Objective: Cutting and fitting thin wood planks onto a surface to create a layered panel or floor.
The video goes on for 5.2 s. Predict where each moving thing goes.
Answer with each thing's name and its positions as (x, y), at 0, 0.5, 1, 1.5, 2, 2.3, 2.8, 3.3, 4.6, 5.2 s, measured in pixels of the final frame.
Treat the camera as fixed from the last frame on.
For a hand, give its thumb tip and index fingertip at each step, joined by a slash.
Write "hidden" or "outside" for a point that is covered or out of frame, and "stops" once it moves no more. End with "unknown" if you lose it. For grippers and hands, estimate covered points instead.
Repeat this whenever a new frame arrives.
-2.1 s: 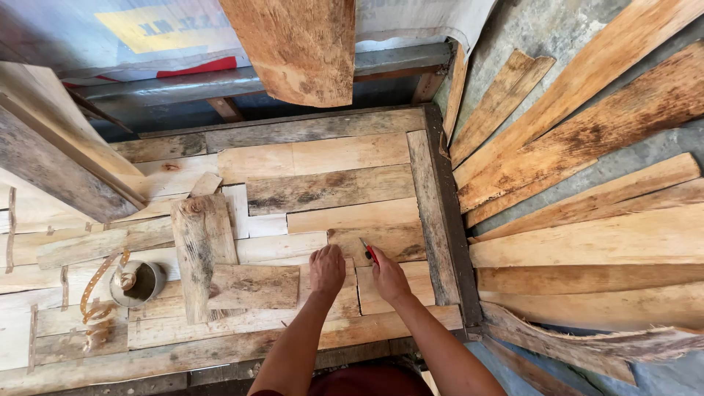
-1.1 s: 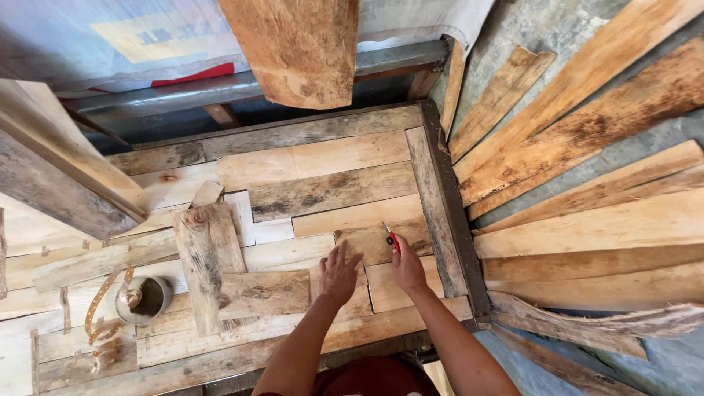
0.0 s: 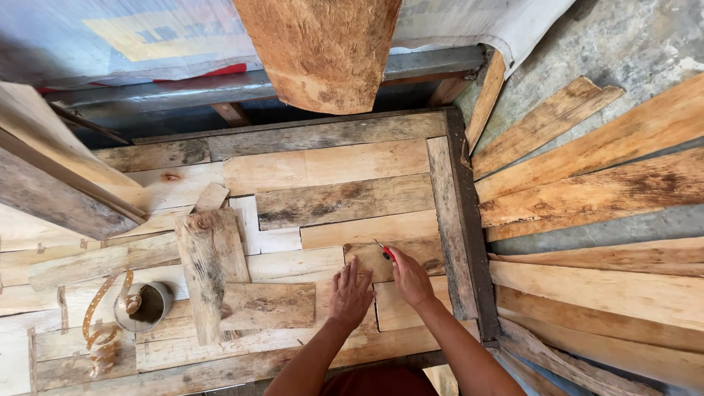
red utility knife: (387, 253) (370, 253) (356, 243) (332, 237) (337, 236) (362, 241) (357, 255) (357, 259) (356, 264) (409, 246)
right hand: (394, 263)/(389, 245) (376, 258)/(367, 243) (362, 251)/(360, 241) (335, 246)/(342, 235) (337, 241)/(344, 238) (363, 245)/(363, 237) (365, 259)/(366, 251) (362, 264)/(364, 253) (363, 269)/(362, 254) (405, 248)/(411, 237)

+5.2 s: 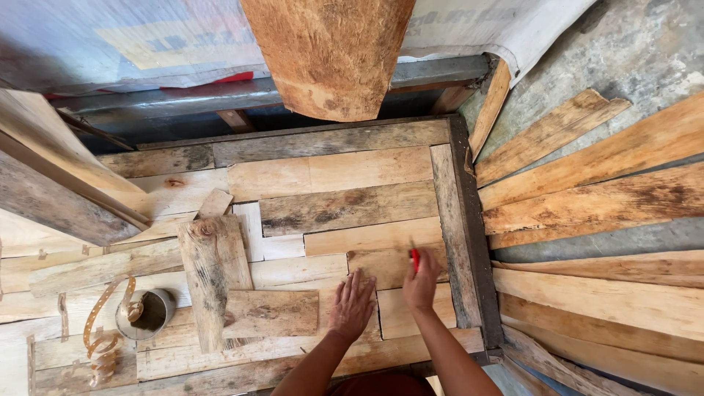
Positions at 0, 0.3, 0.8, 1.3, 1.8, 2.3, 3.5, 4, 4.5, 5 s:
red utility knife: (415, 257) (451, 259) (458, 258) (455, 259) (464, 262) (462, 268) (447, 319) (447, 320) (449, 263) (445, 253)
left hand: (374, 302)/(372, 276) (374, 302)/(371, 276) (376, 304)/(372, 276) (375, 305)/(369, 276) (374, 306)/(368, 278) (376, 307)/(366, 275) (382, 314)/(365, 273) stops
right hand: (411, 259)/(417, 249) (446, 257)/(449, 249) (451, 259)/(451, 249) (449, 260)/(450, 250) (458, 264)/(457, 255) (456, 270)/(457, 261) (446, 325)/(454, 320) (445, 325)/(453, 320) (443, 266)/(449, 259) (438, 260)/(446, 251)

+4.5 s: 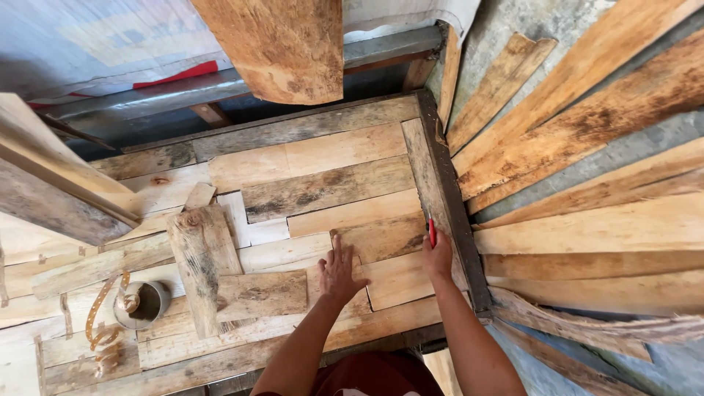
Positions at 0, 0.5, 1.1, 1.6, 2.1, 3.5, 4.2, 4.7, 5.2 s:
red utility knife: (431, 231) (427, 222) (428, 224) (427, 221) (428, 222) (435, 219) (433, 219) (447, 220) (374, 241)
left hand: (369, 285)/(349, 245) (370, 284)/(347, 242) (369, 274)/(346, 243) (351, 264)/(329, 239) (354, 268)/(330, 238) (353, 265)/(338, 238) (352, 267)/(341, 239) (353, 267)/(344, 239) (347, 260)/(345, 241)
right hand: (425, 235)/(432, 228) (421, 229)/(428, 220) (422, 230)/(429, 223) (418, 229)/(430, 221) (419, 228)/(430, 219) (424, 225)/(435, 220) (424, 225)/(434, 220) (437, 221)/(437, 221) (373, 245)/(371, 239)

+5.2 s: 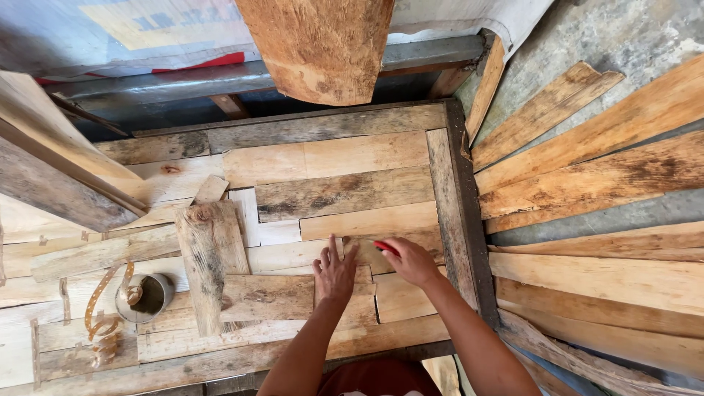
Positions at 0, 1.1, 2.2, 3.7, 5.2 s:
red utility knife: (385, 247) (362, 239) (360, 238) (370, 238) (395, 235)
right hand: (384, 252)/(383, 245) (366, 247)/(361, 233) (367, 245)/(361, 233) (380, 241)/(372, 232) (403, 238)/(397, 229)

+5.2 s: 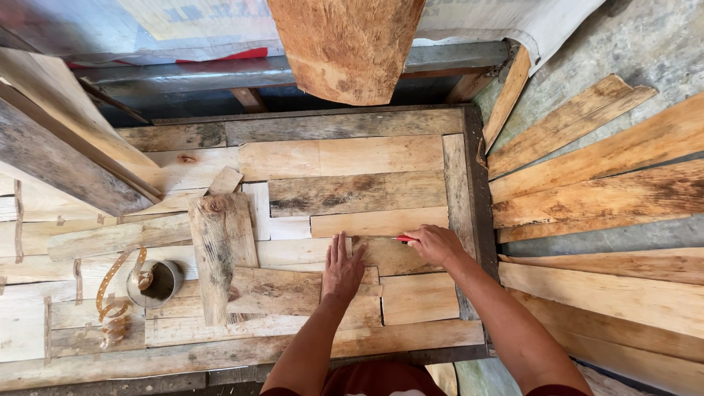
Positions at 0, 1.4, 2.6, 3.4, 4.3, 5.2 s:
red utility knife: (405, 239) (431, 237) (440, 236) (456, 235) stops
right hand: (412, 242)/(407, 233) (439, 243)/(430, 234) (447, 240)/(439, 232) (462, 240)/(455, 231) (465, 240)/(460, 232) (455, 242)/(462, 235)

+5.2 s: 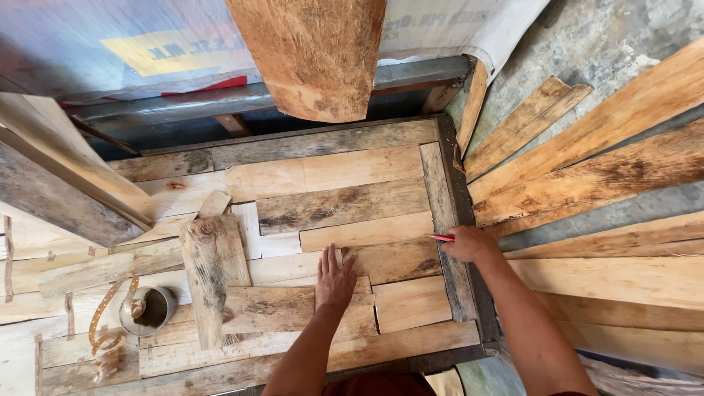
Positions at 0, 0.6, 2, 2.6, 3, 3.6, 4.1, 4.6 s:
red utility knife: (442, 238) (376, 247) (359, 253) (358, 252) (363, 252) (394, 248) (367, 247) (375, 245)
right hand: (442, 245)/(449, 238) (388, 254)/(384, 246) (360, 257)/(361, 247) (359, 256)/(360, 246) (365, 255)/(367, 246) (395, 250)/(394, 240) (377, 254)/(373, 245) (383, 253)/(382, 243)

